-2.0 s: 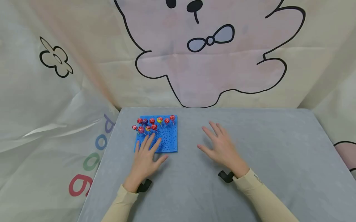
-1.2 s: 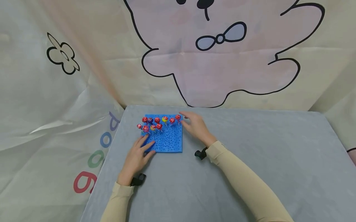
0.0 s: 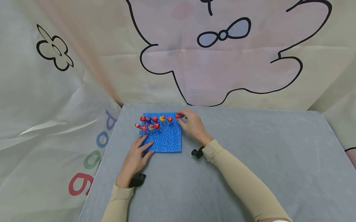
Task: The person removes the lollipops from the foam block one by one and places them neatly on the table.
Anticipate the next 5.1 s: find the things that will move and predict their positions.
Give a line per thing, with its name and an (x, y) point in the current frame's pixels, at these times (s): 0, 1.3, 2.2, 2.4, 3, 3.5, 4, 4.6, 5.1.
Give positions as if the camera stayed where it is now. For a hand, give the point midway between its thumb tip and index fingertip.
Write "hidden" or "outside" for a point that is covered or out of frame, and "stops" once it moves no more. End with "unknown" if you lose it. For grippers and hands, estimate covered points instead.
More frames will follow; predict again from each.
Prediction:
pink lollipop: (179, 117) (185, 113) (189, 117) (189, 118) (189, 118) (185, 121) stops
right hand: (179, 117) (185, 112) (188, 116) (188, 117) (188, 117) (183, 116) (174, 119) (173, 120) (171, 121)

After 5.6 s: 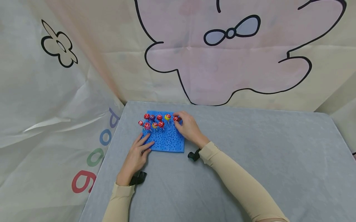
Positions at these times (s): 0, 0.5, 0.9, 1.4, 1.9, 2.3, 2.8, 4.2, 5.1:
pink lollipop: (176, 119) (176, 116) (176, 116) (178, 116) (191, 115) (199, 117) stops
right hand: (175, 119) (175, 115) (175, 116) (178, 116) (190, 115) (200, 115) stops

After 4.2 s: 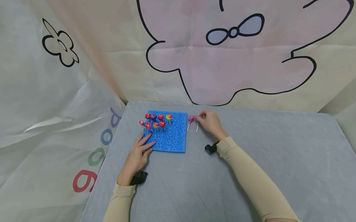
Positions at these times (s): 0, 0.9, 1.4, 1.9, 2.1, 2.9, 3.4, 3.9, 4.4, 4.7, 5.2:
right hand: (199, 118) (201, 117) (202, 111) (200, 109) (200, 109) (189, 114) (177, 116) (169, 116) stops

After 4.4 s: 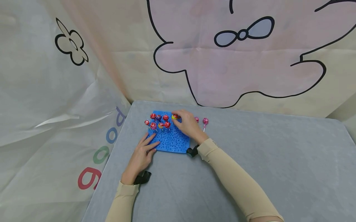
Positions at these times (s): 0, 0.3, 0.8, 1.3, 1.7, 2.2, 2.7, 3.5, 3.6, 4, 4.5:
yellow lollipop: (175, 117) (174, 117) (174, 116) (174, 113) (176, 112) (178, 113) (188, 114) (214, 116) (215, 116) stops
right hand: (174, 117) (174, 117) (173, 116) (173, 113) (175, 113) (177, 113) (187, 113) (213, 116) (214, 116) stops

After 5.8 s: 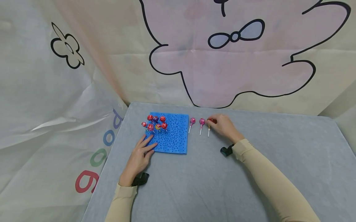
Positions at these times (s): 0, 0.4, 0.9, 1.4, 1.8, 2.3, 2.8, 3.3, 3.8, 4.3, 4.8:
right hand: (209, 122) (209, 123) (210, 121) (207, 113) (205, 114) (201, 117) (191, 120) (181, 123) (173, 125) (166, 126) (163, 126)

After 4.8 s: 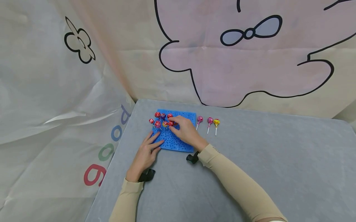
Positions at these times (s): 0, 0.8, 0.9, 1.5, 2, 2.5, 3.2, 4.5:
red lollipop: (171, 123) (169, 123) (169, 122) (171, 120) (175, 120) (184, 119) (198, 119) (230, 122)
right hand: (170, 124) (169, 123) (169, 122) (170, 120) (174, 120) (183, 120) (197, 119) (232, 121)

